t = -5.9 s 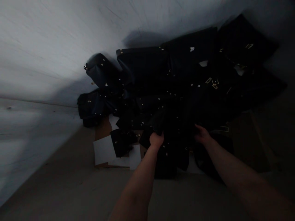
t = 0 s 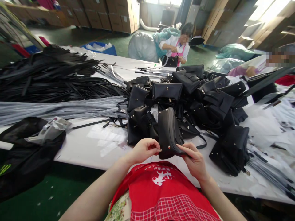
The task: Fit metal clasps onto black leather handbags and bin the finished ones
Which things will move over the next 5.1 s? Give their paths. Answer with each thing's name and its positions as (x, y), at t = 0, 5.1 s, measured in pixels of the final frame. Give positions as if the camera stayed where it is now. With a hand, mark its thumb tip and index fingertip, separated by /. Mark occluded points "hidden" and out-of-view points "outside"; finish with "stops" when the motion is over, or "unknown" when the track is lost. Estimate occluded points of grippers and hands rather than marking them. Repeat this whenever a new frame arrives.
left hand: (161, 151)/(160, 152) (149, 138)/(150, 136)

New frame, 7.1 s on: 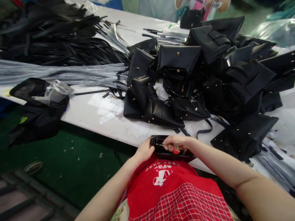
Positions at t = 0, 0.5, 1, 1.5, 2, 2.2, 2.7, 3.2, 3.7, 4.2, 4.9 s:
black leather handbag with gold clasp: (171, 148) (169, 142) (168, 143) (168, 141) (169, 140) (168, 140) (166, 141) (177, 137) (179, 138) stops
left hand: (152, 147)/(154, 139) (149, 143)/(149, 135) (148, 143)/(148, 135) (148, 142)/(149, 134) (148, 141)/(149, 134) (149, 141)/(149, 134) (150, 138)/(148, 132) (171, 142)/(174, 138) (171, 138)/(170, 139) (171, 139)/(169, 142) (167, 135)/(170, 133)
right hand: (164, 141)/(166, 146) (152, 143)/(154, 142) (155, 140)/(156, 142) (154, 139)/(154, 139) (152, 143)/(153, 143) (153, 143)/(154, 143) (174, 147)/(166, 141) (172, 147)/(169, 151) (172, 148)/(175, 154) (176, 153)/(170, 150) (175, 150)/(170, 148)

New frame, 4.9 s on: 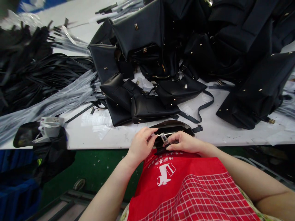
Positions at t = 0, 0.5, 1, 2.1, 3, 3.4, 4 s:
left hand: (155, 136)/(159, 132) (160, 135)/(160, 136) (164, 139)/(163, 143) (165, 145)/(165, 146) (163, 138)/(164, 140) (159, 128)/(158, 132) (163, 138)/(165, 139)
right hand: (168, 150)/(163, 147) (166, 150)/(163, 149) (167, 148)/(165, 148) (166, 145)/(161, 143) (166, 142)/(163, 142) (167, 143)/(163, 143) (167, 142)/(162, 141)

